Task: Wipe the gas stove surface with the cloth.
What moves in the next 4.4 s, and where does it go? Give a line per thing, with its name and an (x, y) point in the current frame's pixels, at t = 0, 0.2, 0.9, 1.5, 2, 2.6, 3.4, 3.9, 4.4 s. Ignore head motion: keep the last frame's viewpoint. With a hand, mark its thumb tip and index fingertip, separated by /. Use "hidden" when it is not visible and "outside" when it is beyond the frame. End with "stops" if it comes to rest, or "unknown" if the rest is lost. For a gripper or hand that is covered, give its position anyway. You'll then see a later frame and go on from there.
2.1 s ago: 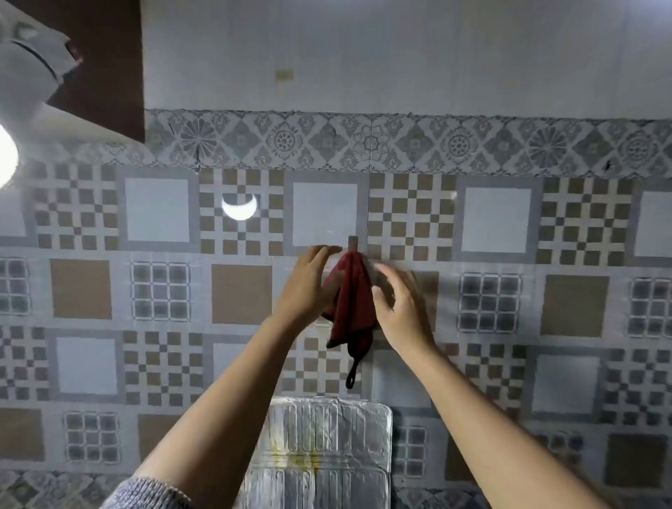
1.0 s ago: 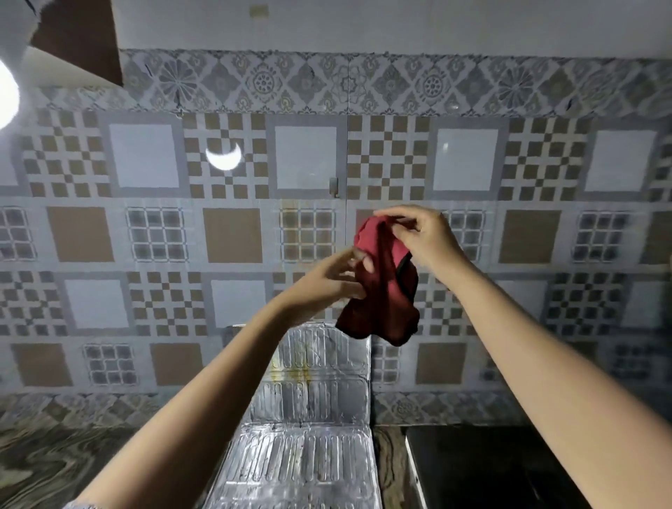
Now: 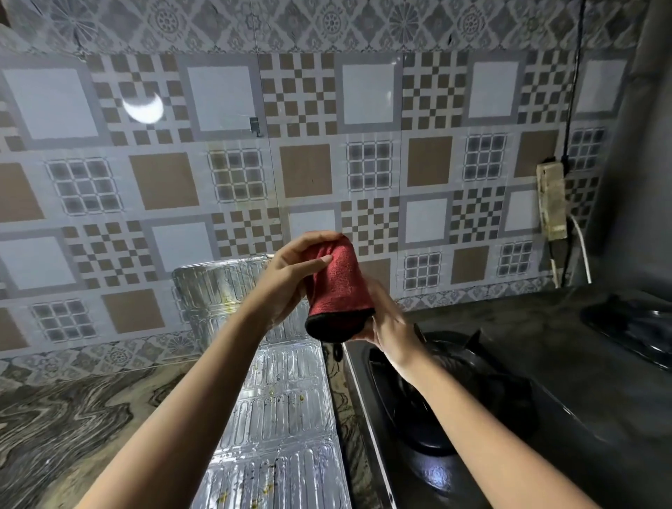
red cloth with black trim: (338, 291) (331, 289) (394, 261) (415, 263) (395, 272) (379, 277) (390, 322) (367, 331) (366, 329)
left hand: (335, 263)/(342, 239) (326, 272)/(336, 246) (383, 242)/(388, 212) (384, 249)/(389, 229) (364, 265)/(361, 246) (349, 269)/(345, 257) (356, 351)/(346, 336) (352, 354)/(352, 336) (350, 349)/(349, 337)
right hand: (368, 285)/(345, 274) (358, 279)/(344, 262) (414, 246)/(413, 223) (433, 235)/(430, 216) (415, 250)/(411, 237) (400, 265)/(395, 253) (424, 312)/(418, 312) (365, 334)/(344, 325) (358, 325)/(343, 318)

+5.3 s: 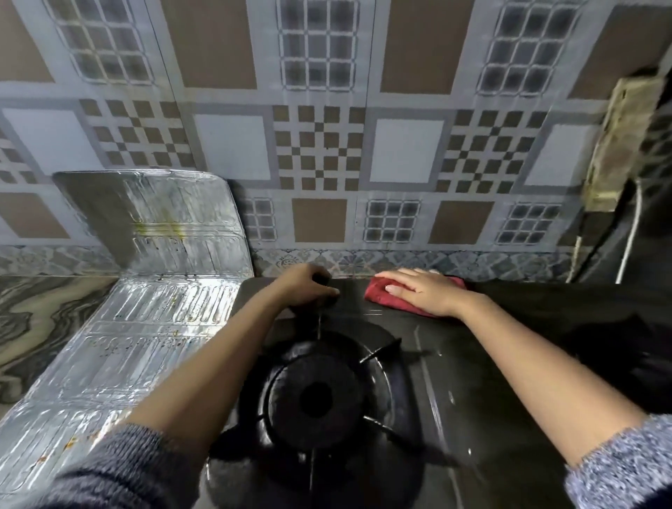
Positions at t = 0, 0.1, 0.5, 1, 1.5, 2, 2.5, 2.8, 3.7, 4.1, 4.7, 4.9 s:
red cloth with black trim: (410, 293) (428, 293) (499, 296) (518, 291) (605, 297) (617, 295) (632, 298) (626, 298) (567, 296) (537, 296) (506, 313) (508, 314)
left hand: (337, 290)/(328, 277) (359, 292)/(352, 280) (431, 293)/(423, 281) (478, 293)/(472, 286) (504, 288)/(495, 286) (519, 284)/(511, 285) (520, 283)/(514, 282) (517, 293)/(504, 280) (477, 300)/(461, 277) (441, 300)/(423, 276) (398, 301)/(398, 278) (396, 304)/(398, 279)
right hand: (385, 288)/(374, 275) (406, 287)/(395, 275) (473, 288)/(458, 276) (497, 293)/(485, 272) (574, 297)/(553, 275) (593, 281)/(594, 269) (636, 303)/(617, 277) (616, 304)/(614, 277) (572, 309)/(549, 273) (539, 305)/(524, 270) (505, 299)/(512, 281) (498, 298)/(513, 282)

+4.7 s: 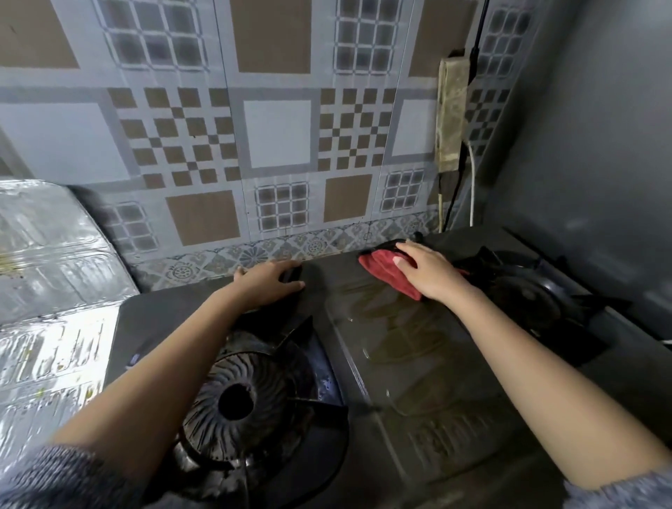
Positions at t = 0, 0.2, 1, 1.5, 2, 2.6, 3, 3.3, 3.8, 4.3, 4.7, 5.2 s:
red cloth with black trim: (397, 269) (398, 269) (355, 288) (343, 300) (378, 299) (410, 300) (415, 336) (404, 337) (395, 346) (392, 348) (389, 365) (442, 367)
left hand: (304, 281)/(300, 260) (302, 284)/(301, 260) (288, 294)/(284, 262) (284, 294)/(281, 262) (316, 287)/(311, 257) (347, 310)/(351, 279) (348, 323)/(352, 290) (349, 322)/(353, 288) (345, 322)/(352, 289) (334, 317)/(346, 288) (336, 318)/(347, 289) (384, 328)/(385, 304)
right hand: (394, 256)/(396, 241) (388, 257)/(398, 241) (335, 285)/(347, 263) (324, 305)/(319, 280) (369, 302)/(360, 279) (400, 296)/(403, 274) (397, 329)/(417, 307) (398, 326)/(418, 298) (371, 328)/(374, 301) (370, 331)/(369, 300) (365, 356)/(351, 326) (421, 359)/(411, 330)

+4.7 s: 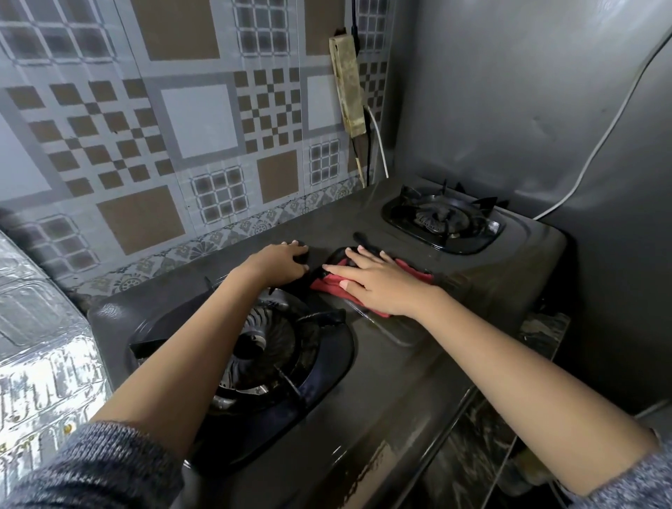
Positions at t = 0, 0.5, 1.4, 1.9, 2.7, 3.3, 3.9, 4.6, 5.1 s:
red cloth with black trim: (363, 281) (401, 273) (408, 318) (457, 314) (523, 253) (526, 238) (497, 297) (421, 399) (328, 500)
left hand: (307, 266)/(308, 243) (349, 260)/(343, 244) (352, 287)/(348, 260) (372, 279)/(363, 255) (413, 248)/(393, 235) (432, 262)/(409, 248) (480, 401)/(412, 343) outside outside
right hand: (343, 280)/(323, 264) (385, 270)/(371, 255) (379, 313)/(360, 293) (435, 316)/(416, 297) (518, 249)/(510, 238) (533, 232)/(527, 229) (490, 284)/(480, 270) (398, 396)/(378, 362) outside/(252, 487)

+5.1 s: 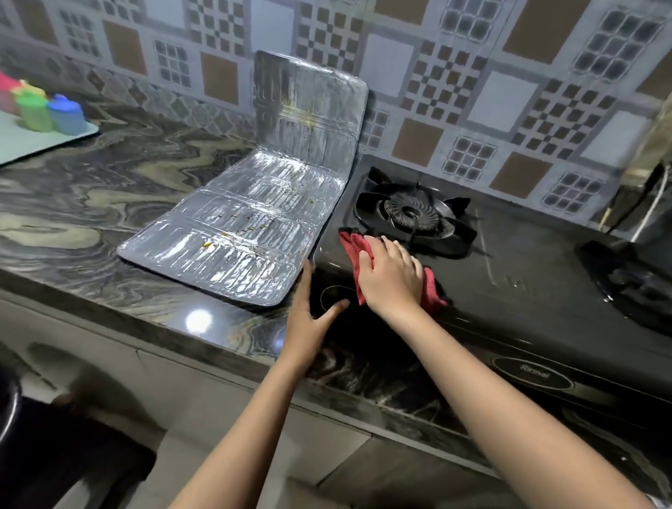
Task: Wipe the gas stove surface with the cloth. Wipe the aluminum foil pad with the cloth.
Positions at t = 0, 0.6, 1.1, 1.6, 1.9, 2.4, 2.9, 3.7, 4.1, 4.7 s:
red cloth with black trim: (386, 272) (356, 259) (415, 286) (523, 323) (520, 316) (363, 232) (267, 167) (280, 258) (266, 270) (264, 272)
left hand: (348, 302)/(309, 257) (338, 305)/(312, 266) (330, 305)/(310, 267) (325, 304)/(310, 269) (304, 291)/(300, 266) (198, 251)/(200, 223) (144, 212)/(146, 194) (145, 230)/(155, 215) (148, 234)/(155, 215) (128, 243)/(144, 224)
right hand: (367, 251)/(369, 234) (328, 266)/(319, 239) (389, 298)/(377, 267) (503, 315)/(504, 289) (516, 299)/(522, 279) (364, 222)/(371, 203) (269, 157)/(277, 144) (270, 246)/(282, 236) (265, 257)/(284, 250) (254, 260)/(278, 250)

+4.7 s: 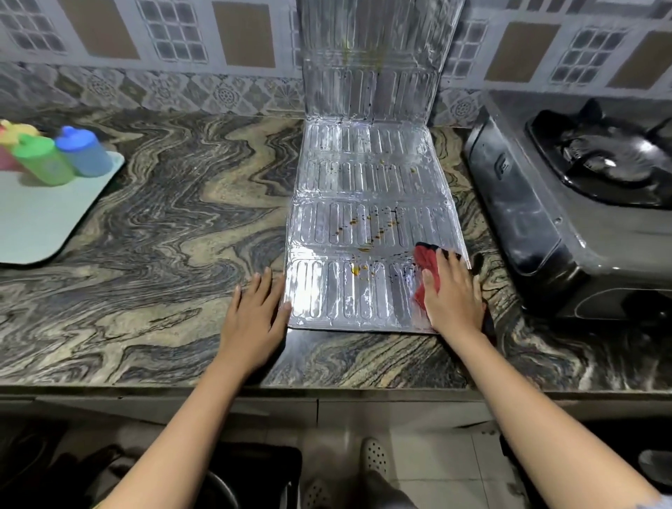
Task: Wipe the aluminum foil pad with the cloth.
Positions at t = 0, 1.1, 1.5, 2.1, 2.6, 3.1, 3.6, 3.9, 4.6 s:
red cloth with black trim: (441, 281) (327, 284) (363, 270) (428, 269) (390, 282) (317, 263) (395, 271) (420, 282) (440, 273)
left hand: (288, 303)/(280, 269) (280, 304)/(278, 270) (281, 302)/(281, 268) (318, 287)/(299, 257) (312, 318)/(290, 278) (308, 334)/(285, 294) (320, 378)/(287, 330) (325, 336)/(297, 309) (327, 329)/(294, 287)
right hand: (426, 271)/(440, 249) (303, 278)/(302, 253) (351, 259)/(352, 238) (415, 261)/(423, 242) (370, 267)/(373, 245) (298, 253)/(292, 232) (386, 262)/(384, 243) (413, 272)/(413, 253) (430, 257)/(435, 242)

